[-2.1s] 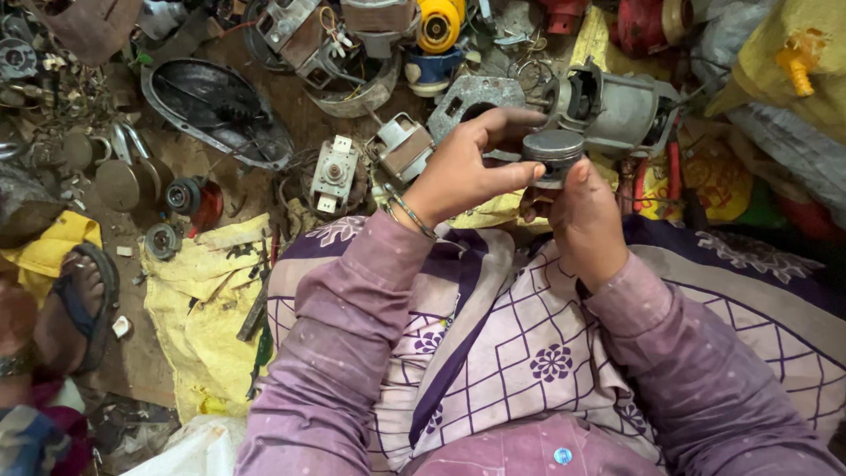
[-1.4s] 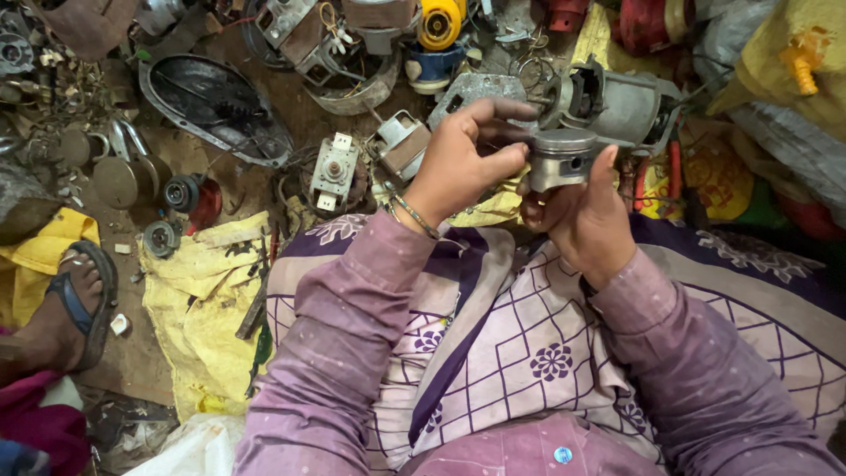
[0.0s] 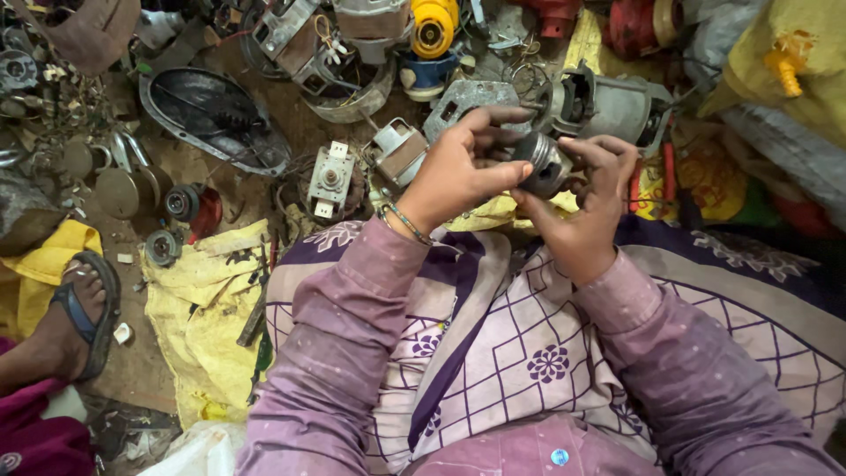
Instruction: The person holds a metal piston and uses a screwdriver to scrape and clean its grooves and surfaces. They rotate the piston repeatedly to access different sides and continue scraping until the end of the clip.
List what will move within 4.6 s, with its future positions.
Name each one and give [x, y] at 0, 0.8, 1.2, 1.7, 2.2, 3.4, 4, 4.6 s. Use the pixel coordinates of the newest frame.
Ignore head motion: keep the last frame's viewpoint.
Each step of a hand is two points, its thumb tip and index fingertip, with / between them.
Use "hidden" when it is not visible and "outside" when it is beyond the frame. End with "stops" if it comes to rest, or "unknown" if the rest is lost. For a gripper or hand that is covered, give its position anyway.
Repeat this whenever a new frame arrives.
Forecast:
left hand: [524, 173]/[527, 114] [522, 170]/[525, 111] [521, 171]/[523, 107] [513, 165]/[519, 118] [528, 168]/[517, 127] [529, 170]/[526, 126] [511, 191]/[524, 105] [520, 180]/[531, 129]
right hand: [517, 192]/[569, 140] [552, 175]/[546, 147] [554, 172]/[538, 144] [557, 167]/[560, 127] [523, 186]/[566, 136] [523, 180]/[562, 146] [519, 195]/[559, 142] [524, 186]/[573, 142]

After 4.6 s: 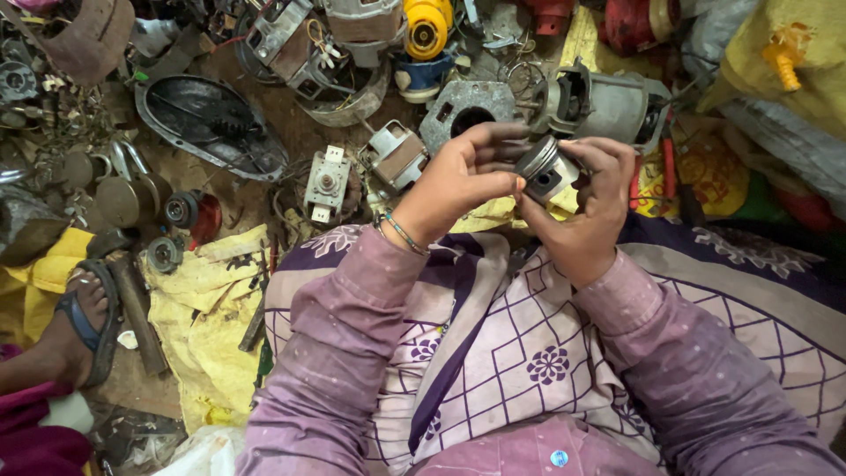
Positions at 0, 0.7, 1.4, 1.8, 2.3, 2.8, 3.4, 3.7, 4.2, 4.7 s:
grooved metal piston: [547, 169] [552, 166] [539, 177] [535, 171] [534, 169] [539, 161] [543, 159] [568, 156] [517, 177] [508, 177]
left hand: [517, 182]/[527, 130] [523, 168]/[527, 129] [528, 180]/[533, 134] [519, 178]/[526, 129] [519, 180]/[523, 136] [504, 174]/[515, 133] [509, 158]/[507, 133] [420, 80]/[417, 66] [450, 97]/[452, 86] [462, 101]/[463, 92]
right hand: [521, 188]/[568, 143] [520, 190]/[567, 147] [516, 197]/[554, 156] [517, 195]/[553, 148] [516, 197]/[551, 148] [515, 188]/[560, 141] [572, 166]/[544, 139] [546, 183]/[590, 127] [500, 202]/[537, 150] [490, 196]/[514, 141]

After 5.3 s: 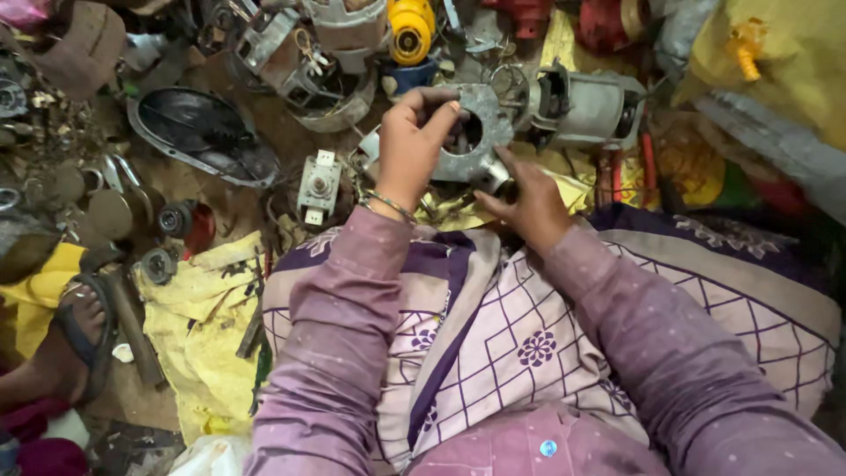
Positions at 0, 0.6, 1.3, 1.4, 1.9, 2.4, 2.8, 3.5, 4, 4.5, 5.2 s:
grooved metal piston: [494, 176] [529, 154] [540, 154] [541, 153] [539, 154] [544, 152] [535, 150] [529, 151] [514, 169] [453, 117] [392, 102]
screwdriver with black and yellow handle: [668, 183] [668, 183] [668, 183] [668, 183] [668, 183] [668, 183] [668, 183] [668, 183] [668, 183] [699, 170] [738, 154]
left hand: [453, 107]/[456, 100] [470, 121]/[470, 115] [499, 140]/[498, 127] [498, 142]/[498, 129] [498, 143]/[499, 130] [507, 162]/[501, 146] [496, 158]/[494, 140] [498, 158]/[496, 134] [515, 152]/[524, 160] [434, 83]/[445, 84] [361, 58]/[393, 54]
right hand: [480, 198]/[501, 140] [558, 144]/[517, 161] [571, 130]/[527, 161] [573, 132]/[526, 157] [572, 132]/[518, 153] [581, 134]/[524, 156] [566, 145]/[531, 143] [554, 149]/[527, 135] [547, 144]/[498, 187] [682, 157]/[704, 150] [711, 183]/[748, 170]

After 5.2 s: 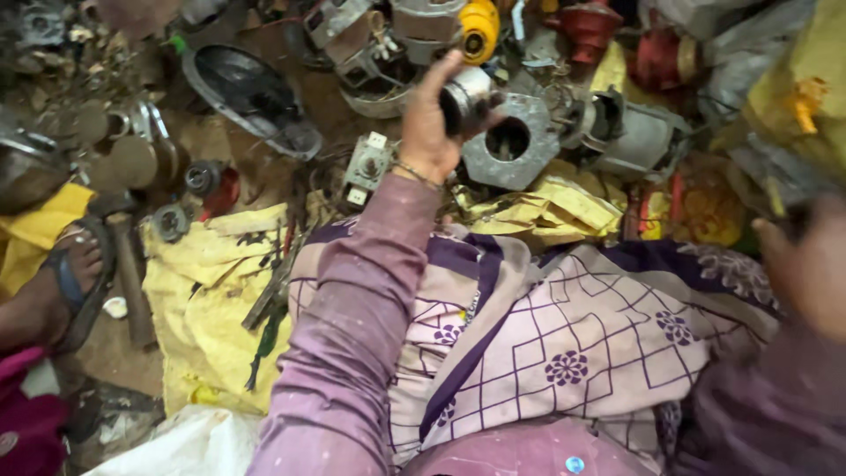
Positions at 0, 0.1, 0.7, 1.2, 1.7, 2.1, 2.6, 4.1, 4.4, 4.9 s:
grooved metal piston: [468, 102] [475, 107] [491, 137] [491, 140] [516, 183] [480, 135] [496, 133] [487, 137] [491, 135] [493, 137]
screwdriver with black and yellow handle: [777, 201] [752, 214] [540, 209] [552, 208] [757, 140] [544, 227] [544, 228] [562, 218] [544, 222] [547, 222]
left hand: [452, 55]/[475, 58] [464, 66]/[481, 66] [475, 80]/[506, 106] [472, 95]/[489, 98] [525, 124]/[509, 170] [447, 76]/[491, 106] [466, 74]/[509, 110] [423, 92]/[486, 109] [430, 87]/[503, 111] [439, 85]/[505, 113]
right hand: [749, 225]/[785, 217] [723, 229]/[751, 215] [540, 253]/[538, 206] [557, 247]/[547, 202] [673, 176]/[696, 136] [544, 255]/[526, 212] [554, 247]/[522, 212] [562, 242]/[539, 200] [547, 246]/[522, 209] [552, 245]/[527, 208]

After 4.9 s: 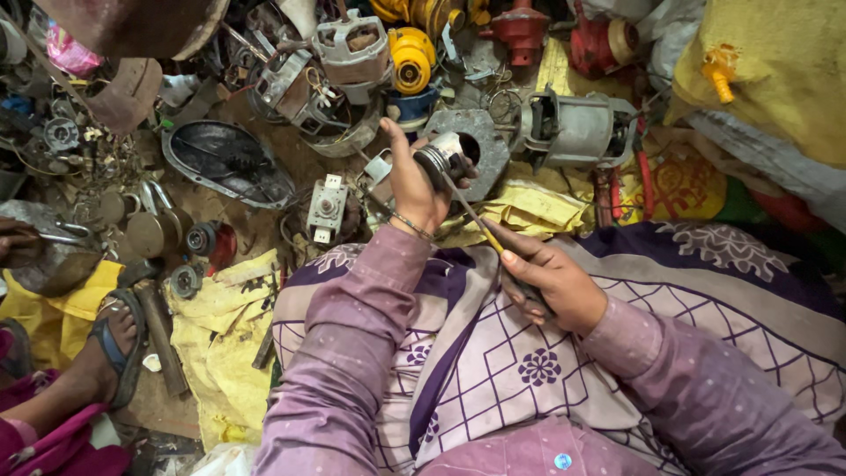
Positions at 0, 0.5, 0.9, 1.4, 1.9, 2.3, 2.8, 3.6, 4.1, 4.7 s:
grooved metal piston: [443, 160] [447, 161] [451, 162] [451, 166] [449, 167] [449, 166] [464, 175] [449, 161] [455, 158] [457, 162]
screwdriver with black and yellow handle: [492, 238] [492, 245] [493, 242] [490, 241] [493, 240] [493, 238] [561, 186] [494, 240] [498, 242] [506, 242]
left hand: [378, 126]/[452, 135] [389, 126]/[443, 132] [394, 128]/[447, 139] [395, 135]/[456, 156] [401, 132]/[432, 165] [406, 131]/[436, 167] [413, 133]/[466, 155] [394, 117]/[456, 138] [401, 118]/[456, 138] [426, 114]/[443, 162]
right hand: [509, 257]/[483, 223] [508, 263]/[483, 230] [509, 262]/[489, 226] [502, 262]/[487, 223] [507, 259]/[487, 226] [505, 261]/[489, 225] [569, 215]/[563, 167] [504, 262]/[487, 224] [514, 257]/[491, 220] [527, 250]/[500, 220]

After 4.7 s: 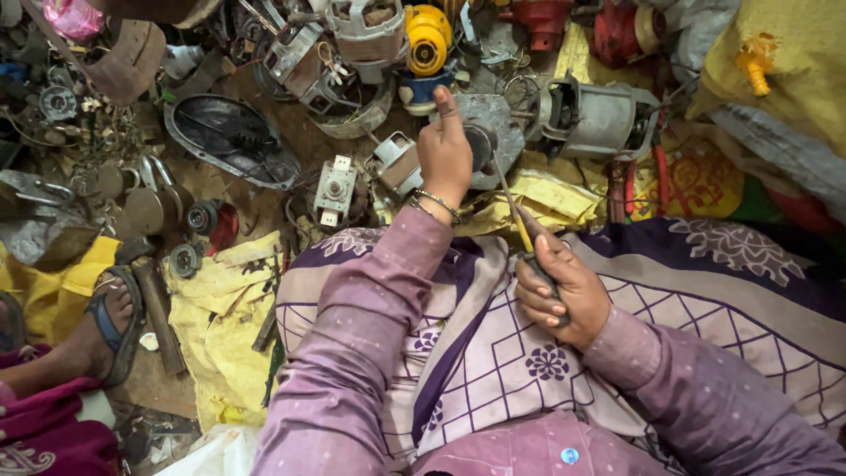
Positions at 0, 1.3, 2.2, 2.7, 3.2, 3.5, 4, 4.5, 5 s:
grooved metal piston: [473, 147] [468, 144] [464, 143] [481, 158] [457, 145] [449, 142] [498, 150] [486, 149] [482, 146]
screwdriver with black and yellow handle: [522, 231] [526, 228] [526, 211] [532, 200] [516, 209] [501, 230] [546, 191] [533, 208] [547, 202]
left hand: [444, 94]/[457, 146] [406, 106]/[468, 123] [410, 93]/[471, 117] [446, 109]/[487, 134] [397, 91]/[463, 123] [375, 98]/[436, 113] [497, 102]/[506, 136] [451, 100]/[489, 128] [439, 101]/[498, 122]
right hand: [544, 241]/[516, 209] [536, 239]/[521, 198] [527, 240]/[526, 198] [535, 234]/[533, 193] [524, 247]/[520, 201] [509, 261]/[500, 219] [547, 222]/[546, 182] [536, 232]/[534, 193] [543, 227]/[544, 185]

